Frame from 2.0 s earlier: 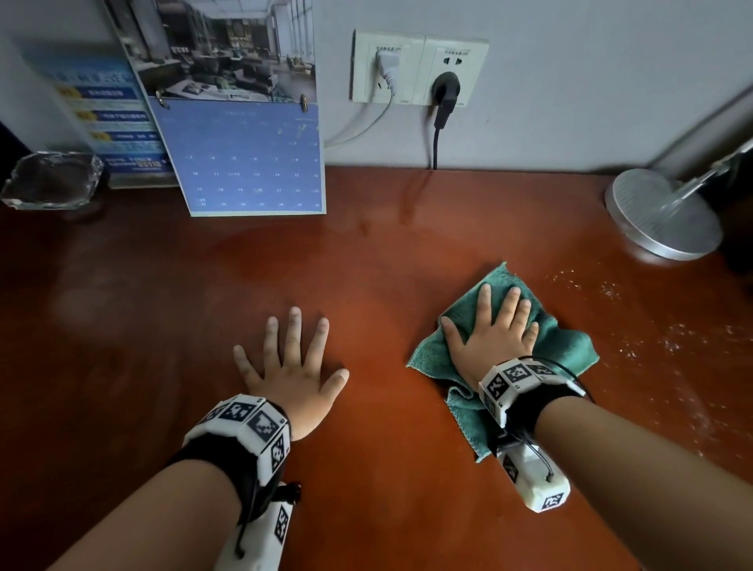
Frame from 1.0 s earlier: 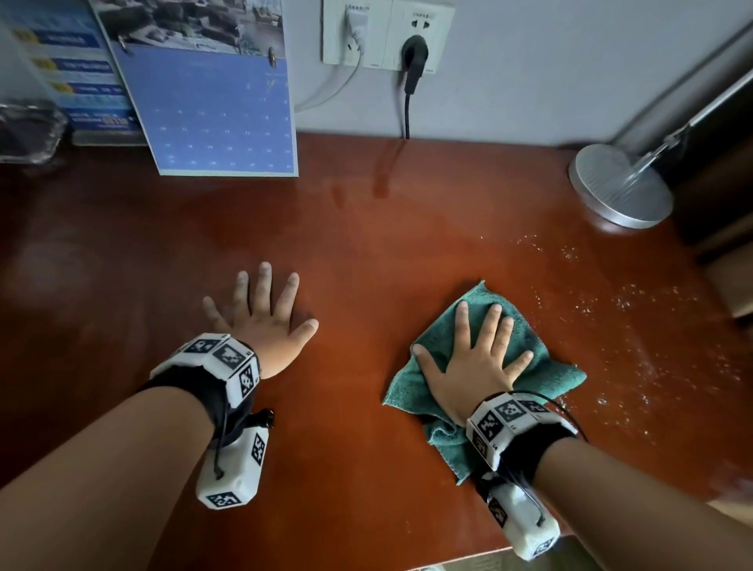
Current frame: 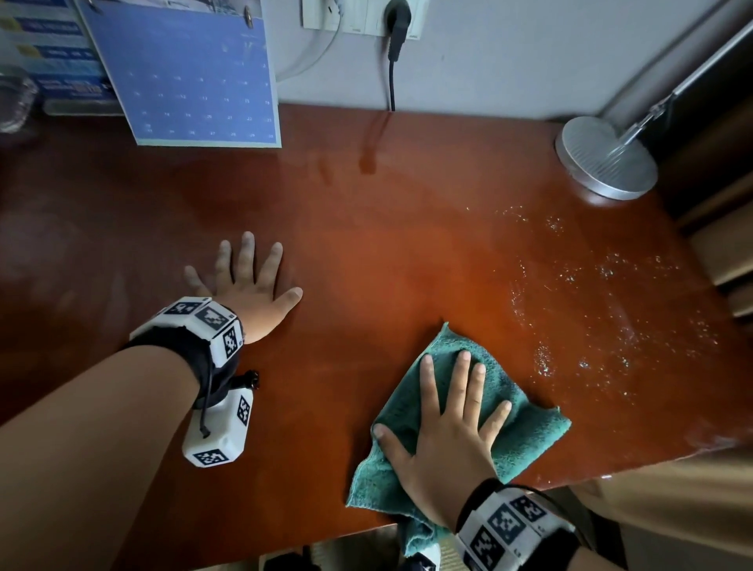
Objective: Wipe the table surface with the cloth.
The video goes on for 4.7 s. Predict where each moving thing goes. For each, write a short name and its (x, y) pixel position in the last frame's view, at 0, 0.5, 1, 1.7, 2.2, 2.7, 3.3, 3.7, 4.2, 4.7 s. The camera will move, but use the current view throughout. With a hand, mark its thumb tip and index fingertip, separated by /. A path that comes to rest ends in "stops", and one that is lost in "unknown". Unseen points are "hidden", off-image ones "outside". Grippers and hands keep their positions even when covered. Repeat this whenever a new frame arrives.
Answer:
green cleaning cloth: (447, 430) (431, 445) (438, 443) (516, 428) (555, 419) (559, 384) (548, 339) (537, 308) (511, 276) (496, 253)
left hand: (302, 286)/(278, 244) (302, 284)/(275, 241) (322, 300)/(291, 257) (394, 282)/(370, 239) (437, 287)/(414, 251) stops
right hand: (373, 415)/(424, 368) (354, 434)/(412, 363) (362, 485)/(370, 405) (469, 454)/(444, 408) (506, 444)/(482, 387) (526, 414)/(490, 373) (523, 370)/(487, 333) (509, 335)/(476, 298) (479, 297)/(455, 263) (458, 262)/(439, 228)

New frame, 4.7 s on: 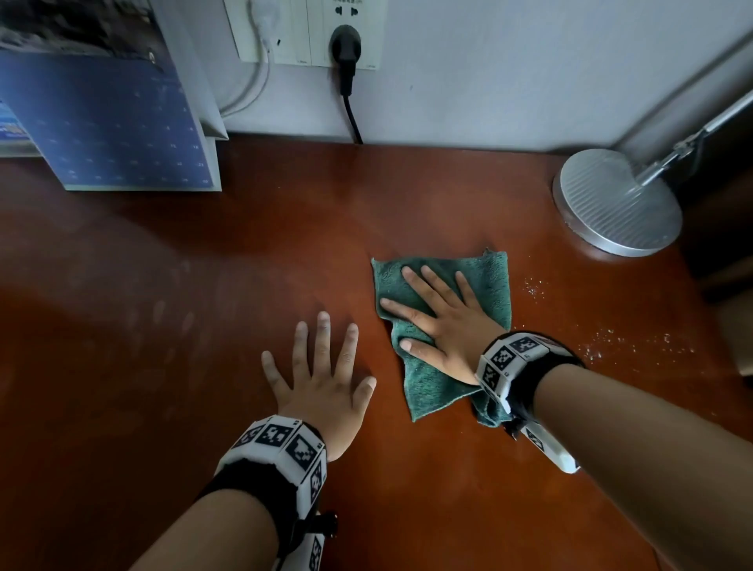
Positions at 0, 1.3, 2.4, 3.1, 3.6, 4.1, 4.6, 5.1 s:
green cleaning cloth: (447, 330) (479, 288) (521, 343) (545, 380) (568, 428) (582, 487) (589, 543) (557, 567)
right hand: (401, 338)/(383, 294) (430, 265)/(446, 230) (468, 305)/(508, 273) (483, 346)/(529, 306) (503, 388)/(549, 342) (510, 447)/(559, 390) (512, 510)/(561, 439) (476, 538)/(527, 460)

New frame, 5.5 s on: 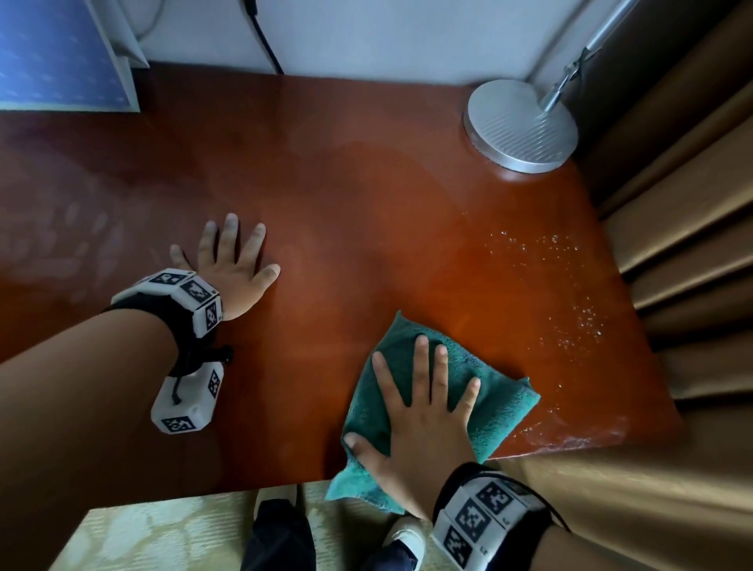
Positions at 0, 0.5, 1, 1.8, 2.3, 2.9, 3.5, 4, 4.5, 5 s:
green cleaning cloth: (424, 412) (486, 407) (523, 397) (393, 395) (399, 400) (456, 398) (504, 393) (527, 380) (534, 366) (535, 345)
left hand: (278, 263)/(260, 225) (337, 249)/(320, 198) (400, 280)/(382, 236) (301, 249)/(296, 217) (307, 251)/(301, 220) (369, 254)/(364, 220) (405, 278)/(393, 236) stops
right hand: (347, 421)/(381, 364) (427, 407)/(431, 362) (472, 399)/(466, 356) (311, 396)/(305, 336) (329, 391)/(322, 351) (405, 389)/(392, 343) (451, 390)/(432, 346) (479, 383)/(453, 340) (491, 382)/(468, 336) (501, 356)/(472, 324)

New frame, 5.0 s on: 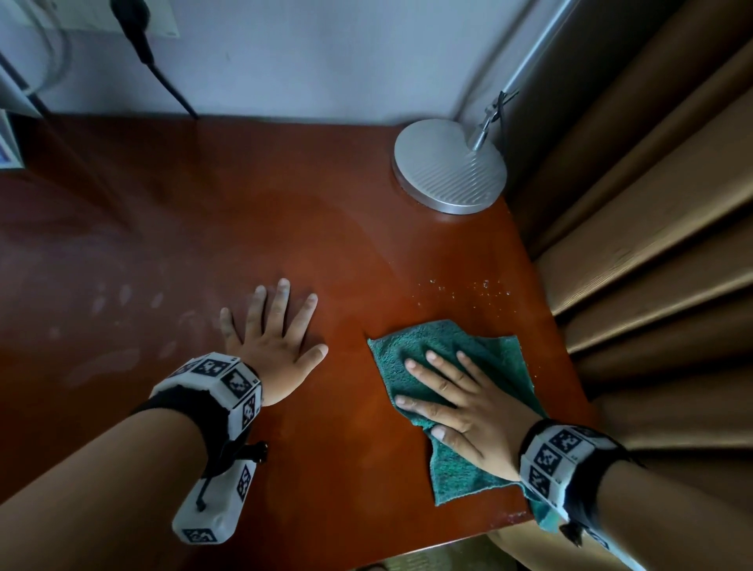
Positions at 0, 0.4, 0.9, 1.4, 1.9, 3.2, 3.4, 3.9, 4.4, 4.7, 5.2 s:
green cleaning cloth: (465, 409) (461, 373) (431, 319) (416, 291) (418, 322) (457, 275) (466, 278) (490, 286) (493, 312) (493, 326) (509, 366)
right hand: (430, 423)/(400, 387) (428, 383)/(399, 355) (396, 332)/(370, 304) (372, 298)/(349, 269) (364, 338)/(340, 309) (411, 264)/(410, 230) (421, 263)/(422, 230) (445, 266)/(460, 233) (436, 285)/(473, 254) (435, 302)/(470, 269) (449, 345)/(483, 305)

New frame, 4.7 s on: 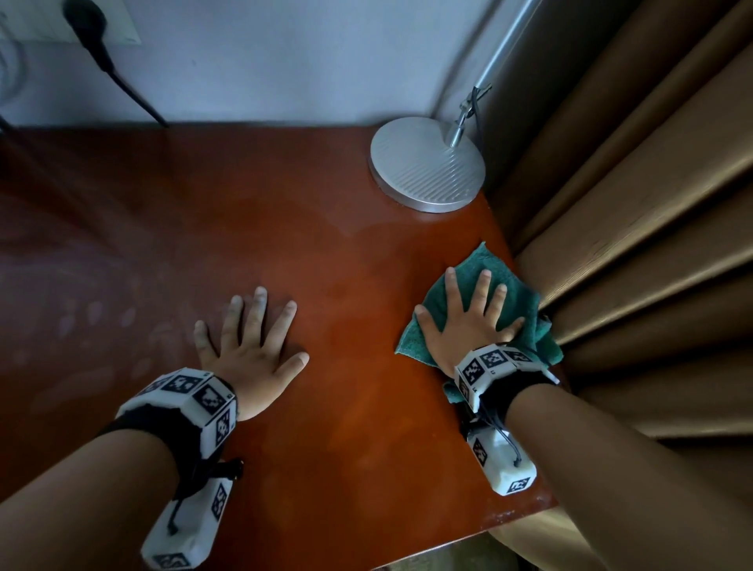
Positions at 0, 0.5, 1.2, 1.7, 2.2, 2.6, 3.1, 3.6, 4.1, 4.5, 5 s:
green cleaning cloth: (476, 324) (493, 364) (510, 437) (535, 452) (568, 442) (565, 428) (548, 397) (528, 352) (513, 314) (528, 349) (550, 428)
right hand: (417, 303)/(451, 267) (432, 345)/(466, 303) (445, 428)/(473, 372) (478, 444)/(483, 402) (521, 435)/(519, 380) (519, 415)/(525, 365) (512, 369)/(525, 326) (495, 327)/(509, 285) (481, 292)/(489, 255) (498, 330)/(513, 288) (523, 409)/(540, 367)

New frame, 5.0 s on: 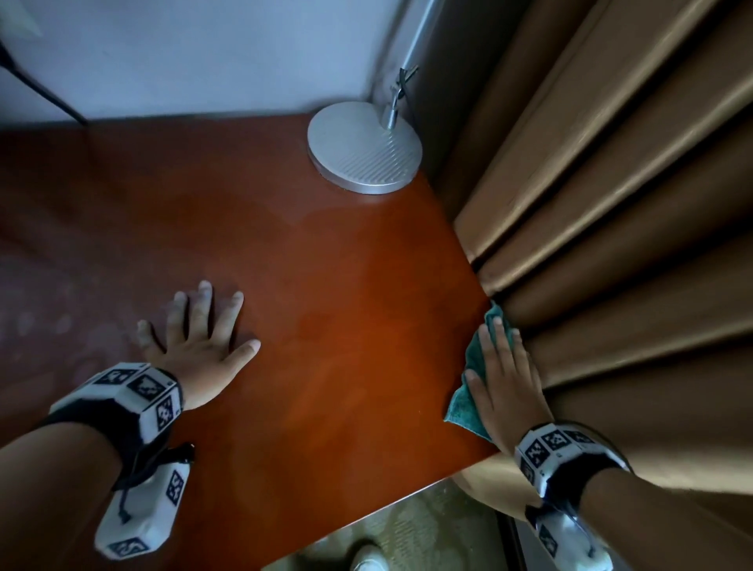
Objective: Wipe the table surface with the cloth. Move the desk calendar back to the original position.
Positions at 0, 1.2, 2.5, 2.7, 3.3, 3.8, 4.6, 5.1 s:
green cleaning cloth: (494, 383) (470, 397) (513, 413) (513, 420) (446, 458) outside hidden hidden
left hand: (259, 338)/(237, 292) (260, 338)/(237, 293) (261, 336)/(238, 293) (260, 336)/(239, 292) (237, 465)/(236, 379) outside/(70, 540) unknown
right hand: (469, 369)/(484, 330) (420, 392)/(422, 349) (507, 387)/(548, 382) (514, 393)/(556, 396) (466, 449)/(461, 469) (304, 552)/(293, 570) unknown

